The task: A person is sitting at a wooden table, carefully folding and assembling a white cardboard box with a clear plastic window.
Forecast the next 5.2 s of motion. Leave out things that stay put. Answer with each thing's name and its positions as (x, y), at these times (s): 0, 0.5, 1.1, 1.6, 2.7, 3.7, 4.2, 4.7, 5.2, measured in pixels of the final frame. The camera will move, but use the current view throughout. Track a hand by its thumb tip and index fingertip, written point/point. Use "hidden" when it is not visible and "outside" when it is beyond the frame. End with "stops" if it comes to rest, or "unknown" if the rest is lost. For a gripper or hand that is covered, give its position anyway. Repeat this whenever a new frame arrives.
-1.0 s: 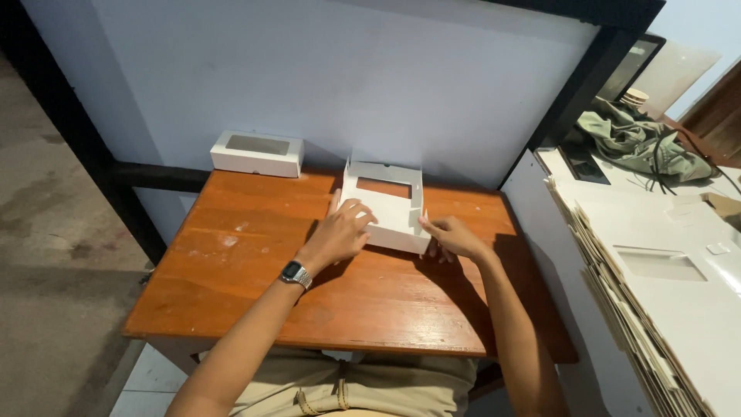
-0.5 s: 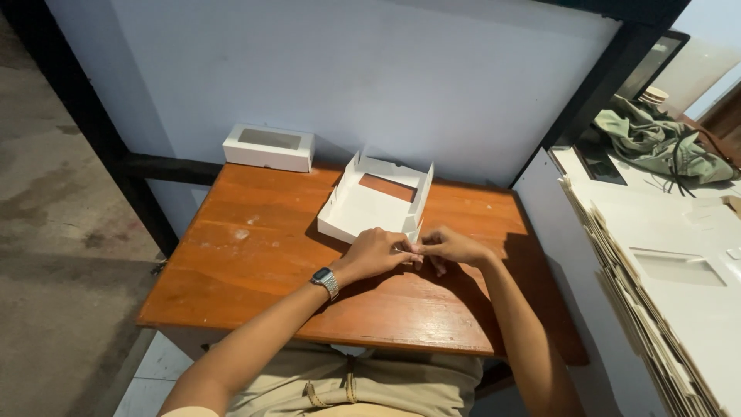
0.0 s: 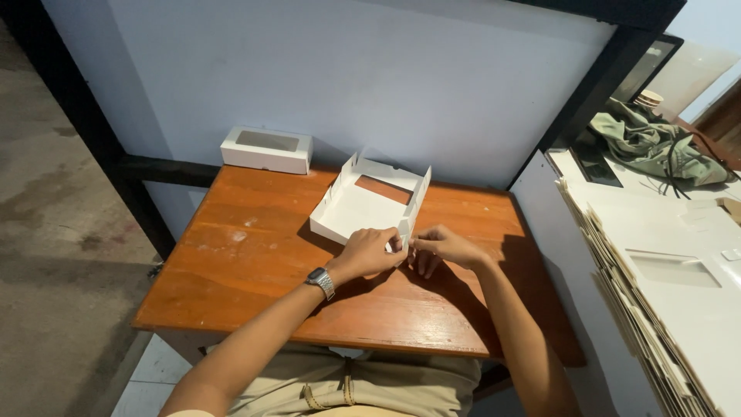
open white cardboard box with window: (370, 208) (369, 210) (374, 201) (375, 190) (378, 191) (376, 208) stops
left hand: (410, 254)/(396, 252) (406, 252)/(394, 254) (411, 243)/(403, 240) (405, 242)/(406, 237) (406, 252)/(405, 246) stops
right hand: (408, 243)/(410, 255) (406, 252)/(408, 261) (421, 241)/(416, 242) (417, 239)/(413, 244) (410, 243)/(410, 251) (414, 258)/(411, 263) stops

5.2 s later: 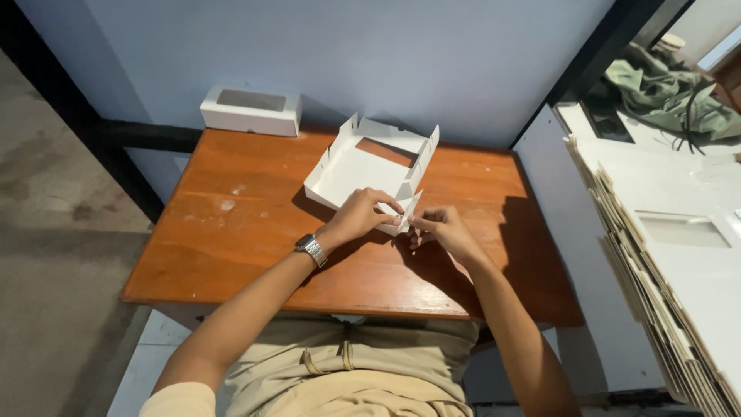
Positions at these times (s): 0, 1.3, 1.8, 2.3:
left hand: (401, 225)/(403, 213) (363, 166)/(366, 148) (344, 174)/(337, 157) (340, 179)/(348, 147)
right hand: (407, 221)/(406, 228) (435, 187)/(433, 197) (411, 183)/(420, 172) (425, 179)/(421, 161)

